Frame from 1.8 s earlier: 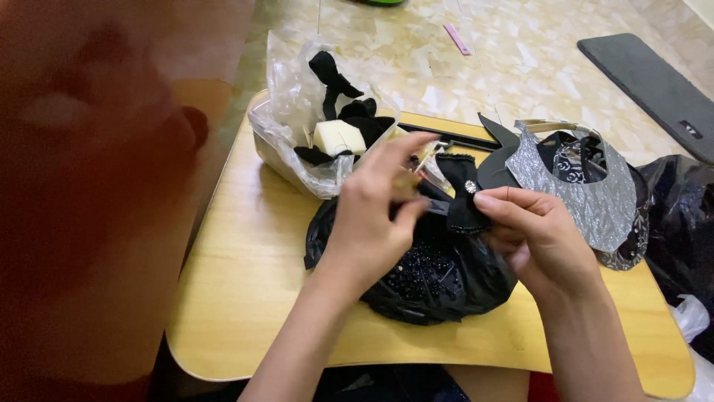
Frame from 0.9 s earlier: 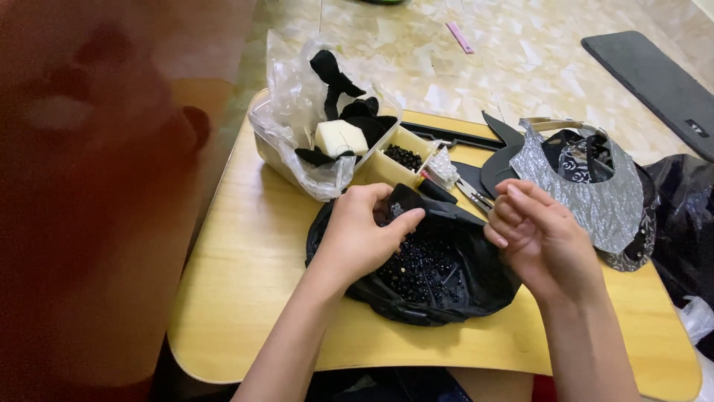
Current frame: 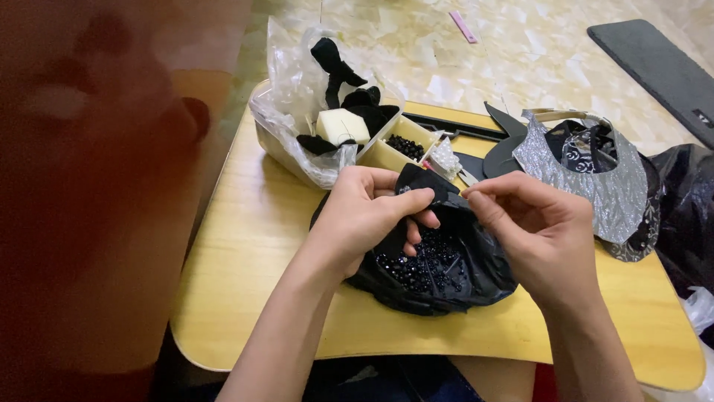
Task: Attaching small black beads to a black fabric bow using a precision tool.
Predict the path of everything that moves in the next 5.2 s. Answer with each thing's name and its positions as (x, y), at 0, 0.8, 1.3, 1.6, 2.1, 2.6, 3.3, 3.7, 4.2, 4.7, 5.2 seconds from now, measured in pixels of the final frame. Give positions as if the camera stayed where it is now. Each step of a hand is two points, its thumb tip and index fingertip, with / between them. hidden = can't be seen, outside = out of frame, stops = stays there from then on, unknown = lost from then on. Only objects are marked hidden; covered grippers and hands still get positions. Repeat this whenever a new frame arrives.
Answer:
black fabric bow with rhinestone: (408, 199) (407, 201) (403, 199) (393, 193) (396, 194) (397, 196) (385, 193) stops
thin sewing needle: (461, 194) (454, 200) (461, 197) (458, 192) (451, 183) (443, 187) hidden hidden (458, 163) (448, 174) (449, 175)
left hand: (425, 195)/(429, 208) (423, 193)/(424, 208) (425, 192)/(419, 213) (422, 186)/(414, 204) (418, 185)/(424, 195) (418, 189)/(423, 200) (410, 193)/(413, 202) (411, 194)/(413, 206) stops
right hand: (472, 203)/(470, 194) (474, 214)/(469, 209) (480, 206)/(474, 202) (501, 178)/(493, 177) (470, 189)/(464, 185) (460, 200)/(458, 196) (495, 178)/(487, 175) (478, 181)/(470, 181) (473, 182)/(468, 180) (464, 193)/(460, 184) (464, 191)/(459, 183)

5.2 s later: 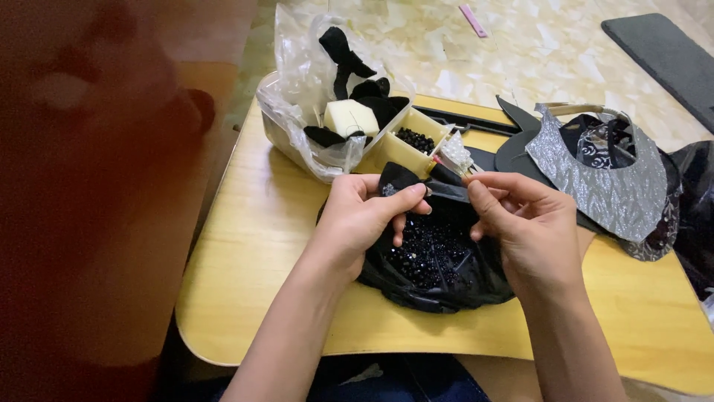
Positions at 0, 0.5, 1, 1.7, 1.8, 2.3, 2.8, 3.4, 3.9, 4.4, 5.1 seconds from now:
black fabric bow with rhinestone: (394, 190) (396, 190) (394, 182) (398, 199) (399, 200) (399, 200) (402, 200) (410, 190) (414, 194) (388, 171) (397, 176)
thin sewing needle: (460, 173) (461, 173) (466, 169) (446, 191) (448, 191) (448, 191) (448, 191) (449, 193) (447, 180) (444, 165) (451, 190)
left hand: (417, 193)/(419, 205) (420, 193)/(421, 207) (418, 185)/(419, 198) (421, 187)/(426, 196) (422, 187)/(427, 198) (424, 188)/(427, 201) (425, 189)/(429, 201) (433, 196)/(433, 213) (435, 203)/(434, 222) (413, 165)/(417, 186) (420, 172)/(423, 182)
right hand: (475, 189)/(470, 182) (477, 192)/(472, 182) (486, 180)/(482, 173) (466, 209)/(460, 197) (466, 208)/(461, 198) (466, 210)/(462, 200) (466, 208)/(460, 196) (458, 202)/(457, 175) (458, 157)/(459, 156) (465, 174)/(452, 156) (468, 171)/(453, 161)

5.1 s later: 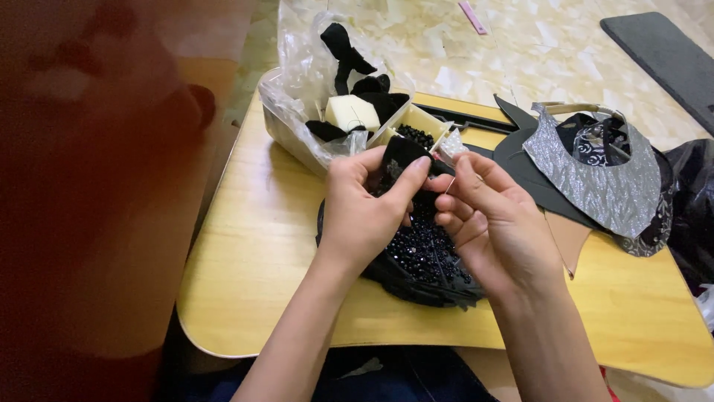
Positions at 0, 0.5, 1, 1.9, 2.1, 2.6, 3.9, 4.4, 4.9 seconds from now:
black fabric bow with rhinestone: (397, 170) (391, 168) (406, 186) (402, 188) (403, 181) (400, 181) (401, 186) (406, 185) (392, 181)
left hand: (421, 166)/(423, 176) (413, 164)/(419, 181) (435, 196)/(424, 217) (423, 195)/(420, 219) (421, 185)/(425, 199) (421, 183)/(424, 197) (422, 187)/(426, 200) (429, 190)/(430, 206) (413, 184)/(415, 199)
right hand: (468, 165)/(453, 156) (582, 155)/(565, 159) (588, 149)/(577, 157) (550, 140)/(539, 153) (515, 154)/(506, 164) (469, 181)/(467, 175) (458, 194)/(456, 187) (457, 196)/(460, 181) (463, 194)/(457, 190)

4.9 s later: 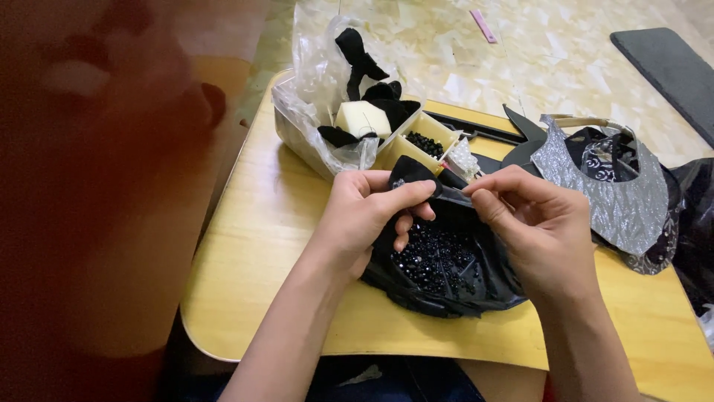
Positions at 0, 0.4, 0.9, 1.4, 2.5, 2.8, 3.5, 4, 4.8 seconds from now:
black fabric bow with rhinestone: (405, 184) (409, 185) (412, 185) (414, 184) (422, 184) (398, 165) (410, 166) (416, 169) (411, 190)
left hand: (426, 187)/(427, 202) (431, 191)/(430, 207) (433, 191)/(433, 207) (436, 190)/(435, 207) (440, 190)/(440, 206) (420, 162)/(423, 173) (430, 168)/(432, 174) (439, 175)/(438, 177) (439, 194)/(437, 202)
right hand: (475, 199)/(469, 195) (473, 201)/(467, 196) (471, 201)/(465, 197) (473, 201)/(465, 195) (474, 171)/(477, 168) (525, 152)/(512, 161) (457, 183)/(448, 179) (466, 178)/(455, 167) (564, 150)/(553, 154)

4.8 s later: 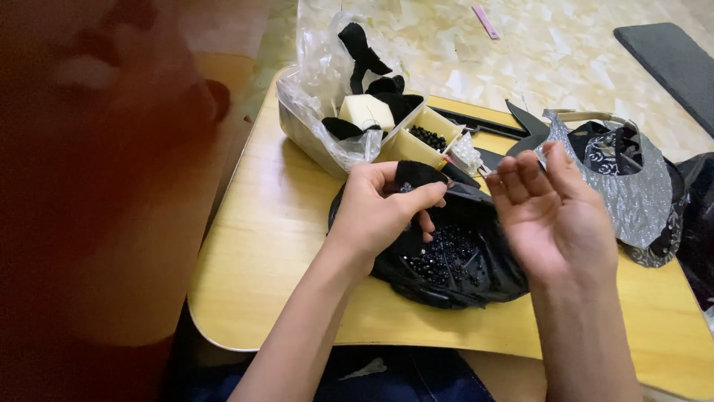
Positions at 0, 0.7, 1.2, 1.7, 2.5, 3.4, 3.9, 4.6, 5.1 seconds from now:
black fabric bow with rhinestone: (412, 186) (401, 186) (403, 190) (413, 215) (407, 233) (410, 226) (410, 235) stops
thin sewing needle: hidden hidden hidden hidden hidden (434, 177) (443, 188) hidden hidden
metal thread snips: (486, 174) (486, 174) (486, 174) (486, 174) (497, 186) (482, 195) (463, 222) stops
left hand: (439, 190)/(437, 198) (432, 187)/(426, 195) (439, 193)/(426, 211) (457, 222)/(452, 227) (434, 199)/(436, 202) (425, 177)/(432, 185) (432, 181)/(438, 189) (441, 186)/(446, 193) (440, 189)/(446, 195)
right hand: (564, 146)/(552, 150) (585, 145)/(585, 155) (595, 141)/(593, 156) (574, 142)/(566, 146) (496, 203)/(506, 192) (473, 173)/(452, 192) (449, 202)/(446, 235) (458, 202)/(453, 244) (457, 205)/(451, 244)

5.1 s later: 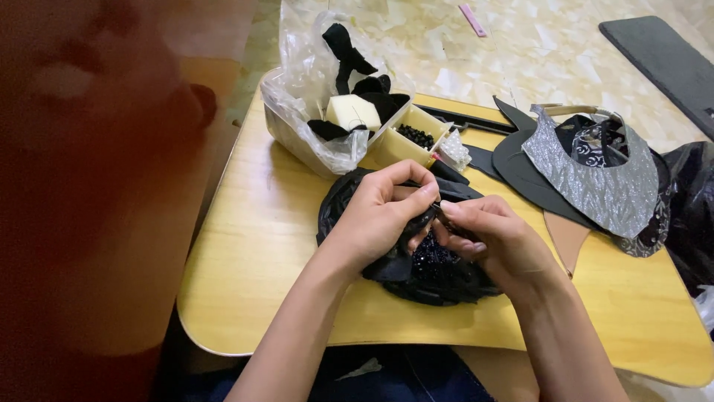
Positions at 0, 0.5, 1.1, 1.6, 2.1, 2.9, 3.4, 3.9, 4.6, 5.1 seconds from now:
black fabric bow with rhinestone: (404, 237) (410, 237) (416, 223) (411, 213) (418, 197) (464, 170) (481, 173) (481, 168) (451, 180) (451, 184)
metal thread snips: (455, 226) (461, 218) (520, 193) (515, 192) hidden hidden hidden hidden hidden hidden
left hand: (432, 188)/(438, 194) (435, 188)/(440, 193) (409, 178)/(413, 187) (399, 170)/(405, 176) (397, 169)/(405, 174) (409, 169)/(411, 176) (407, 189)/(409, 198) (395, 186)/(406, 179) (413, 165)/(417, 167) (416, 169)/(421, 172)
right hand: (449, 204)/(444, 242) (458, 195)/(449, 224) (515, 199)/(531, 194) (527, 191)/(534, 177) (429, 211)/(431, 189) (489, 169)/(477, 170) (507, 174)/(495, 174) (505, 171)/(489, 170) (501, 162)/(467, 165) (523, 152)/(475, 170)

